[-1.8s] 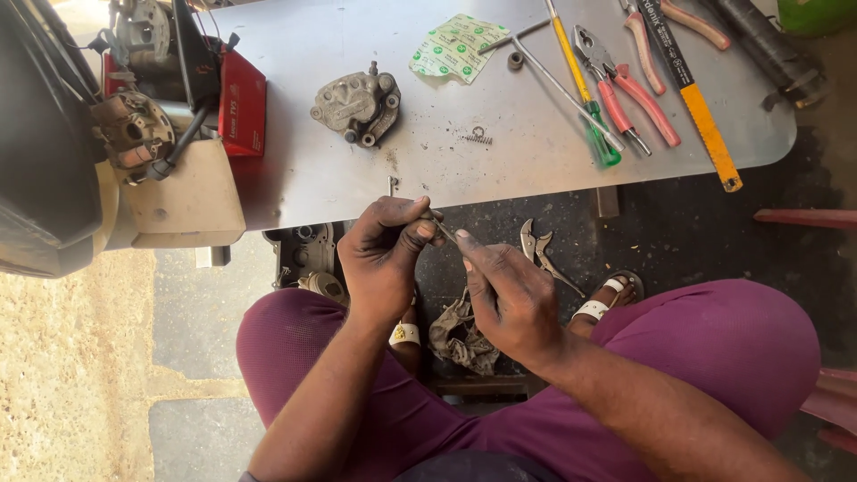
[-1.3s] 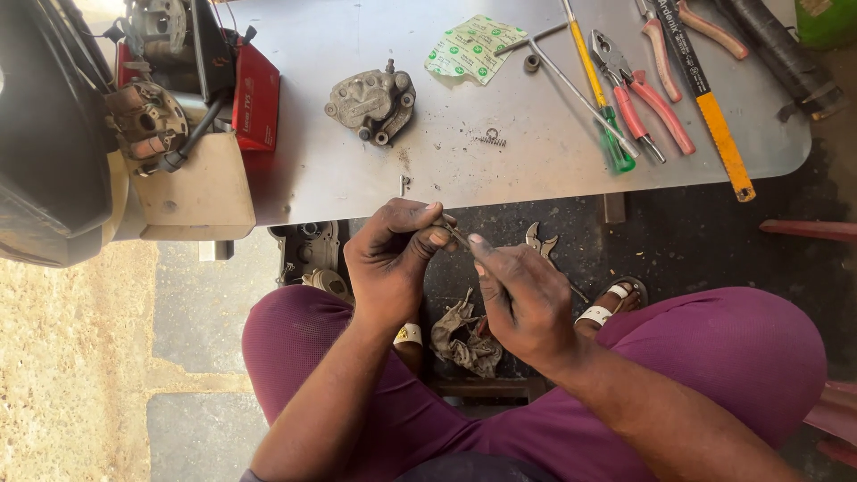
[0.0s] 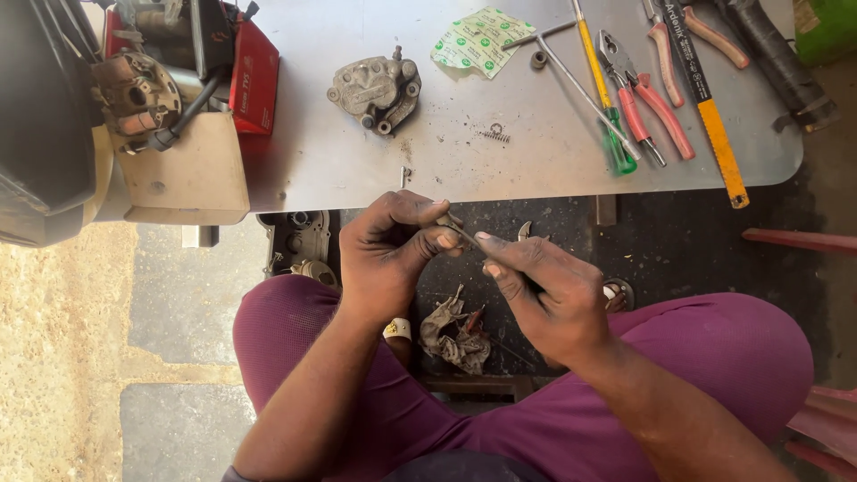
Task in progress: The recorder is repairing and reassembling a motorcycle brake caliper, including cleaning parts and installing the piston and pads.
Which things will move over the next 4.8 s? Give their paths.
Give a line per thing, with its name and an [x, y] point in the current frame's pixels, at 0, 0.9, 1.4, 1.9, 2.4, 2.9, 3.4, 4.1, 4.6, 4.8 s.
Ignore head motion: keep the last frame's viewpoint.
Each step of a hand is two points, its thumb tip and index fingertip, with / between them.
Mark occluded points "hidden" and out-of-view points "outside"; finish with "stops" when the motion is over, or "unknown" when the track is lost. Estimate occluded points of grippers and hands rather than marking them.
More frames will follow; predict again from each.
small grimy metal piston: [451, 228] [460, 239] [457, 228] [460, 238] [451, 233] [454, 233] [441, 241] [446, 249] stops
small thin screwdriver: [477, 244] [484, 254] [494, 247] [497, 255] [477, 249] [473, 252] [471, 262] [478, 265] stops
left hand: [449, 235]/[445, 212] [459, 245]/[464, 217] [447, 229]/[462, 202] [459, 239]/[474, 211] [453, 234]/[466, 210] [456, 231]/[463, 205] [448, 248]/[453, 232] [456, 259]/[456, 242] stops
right hand: [491, 267]/[484, 235] [499, 266]/[487, 238] [510, 267]/[501, 237] [519, 276]/[502, 243] [504, 272]/[489, 240] [495, 269]/[487, 242] [483, 283]/[477, 260] [491, 285]/[483, 261] [486, 287]/[479, 262] [484, 287]/[478, 265]

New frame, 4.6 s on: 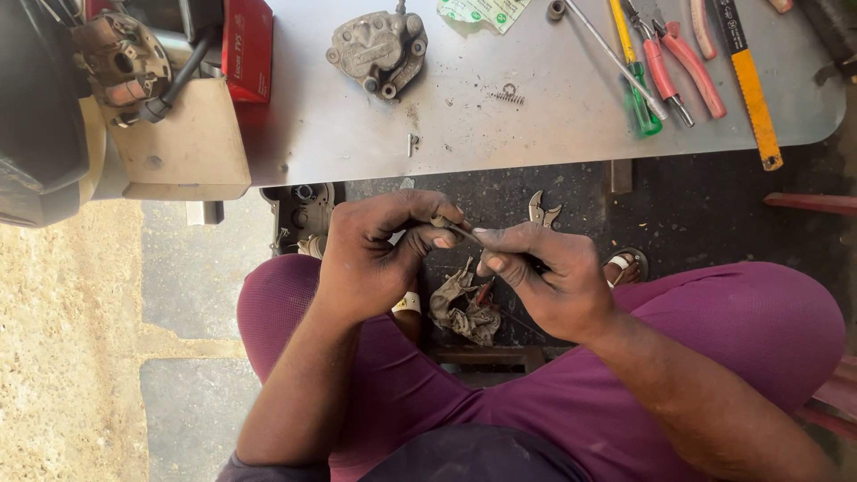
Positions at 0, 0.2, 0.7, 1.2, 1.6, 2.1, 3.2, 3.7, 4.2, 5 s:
small grimy metal piston: [443, 224] [441, 222] [442, 220] [442, 221] [442, 220] [442, 218] [450, 208] [454, 196] [451, 187] [442, 178]
small thin screwdriver: [477, 241] [476, 241] [478, 242] [478, 242] [477, 240] [475, 237] [480, 233] [484, 229] [474, 216] [466, 197]
left hand: [452, 234]/[452, 215] [452, 234]/[451, 216] [453, 232]/[452, 214] [454, 230]/[453, 211] [450, 227]/[453, 207] [449, 224]/[452, 206] [447, 210]/[464, 182] [441, 199]/[459, 170] [436, 192]/[447, 159] [450, 185]/[450, 151]
right hand: [489, 259]/[482, 233] [487, 260]/[481, 236] [488, 261]/[477, 235] [488, 259]/[481, 232] [489, 259]/[480, 234] [487, 254]/[481, 228] [487, 251]/[486, 225] [487, 249]/[481, 214] [479, 240]/[476, 205] [477, 226]/[474, 190]

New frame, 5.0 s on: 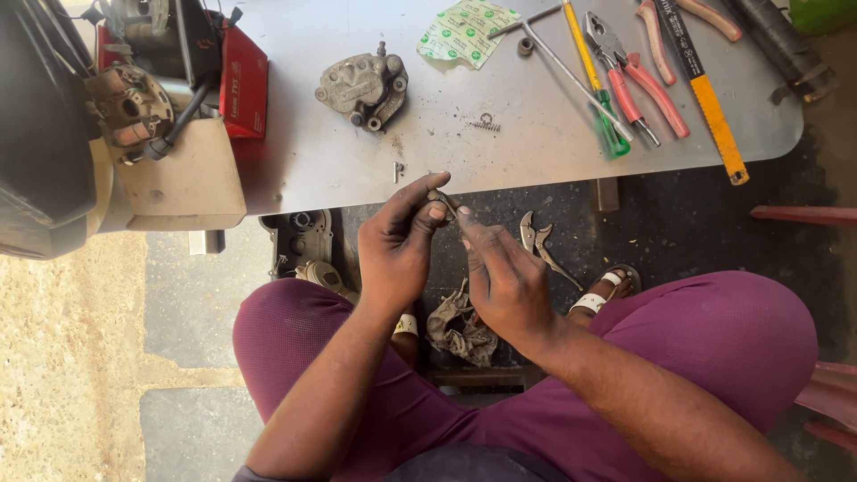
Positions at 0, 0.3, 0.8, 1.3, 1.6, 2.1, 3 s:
small grimy metal piston: [435, 199] [435, 196] [447, 199] [444, 198] [442, 207] [441, 217] [431, 207]
small thin screwdriver: [458, 217] [468, 215] [497, 226] [487, 233] [489, 238] [484, 252] [471, 236]
left hand: [443, 206]/[442, 175] [433, 199]/[437, 167] [434, 202]/[445, 177] [436, 201]/[446, 176] [449, 216]/[451, 187] [451, 227]/[452, 208] [441, 214]/[441, 198]
right hand: [469, 243]/[465, 210] [479, 233]/[474, 204] [509, 243]/[503, 217] [503, 250]/[492, 222] [508, 258]/[495, 226] [502, 270]/[485, 240] [485, 254]/[478, 229]

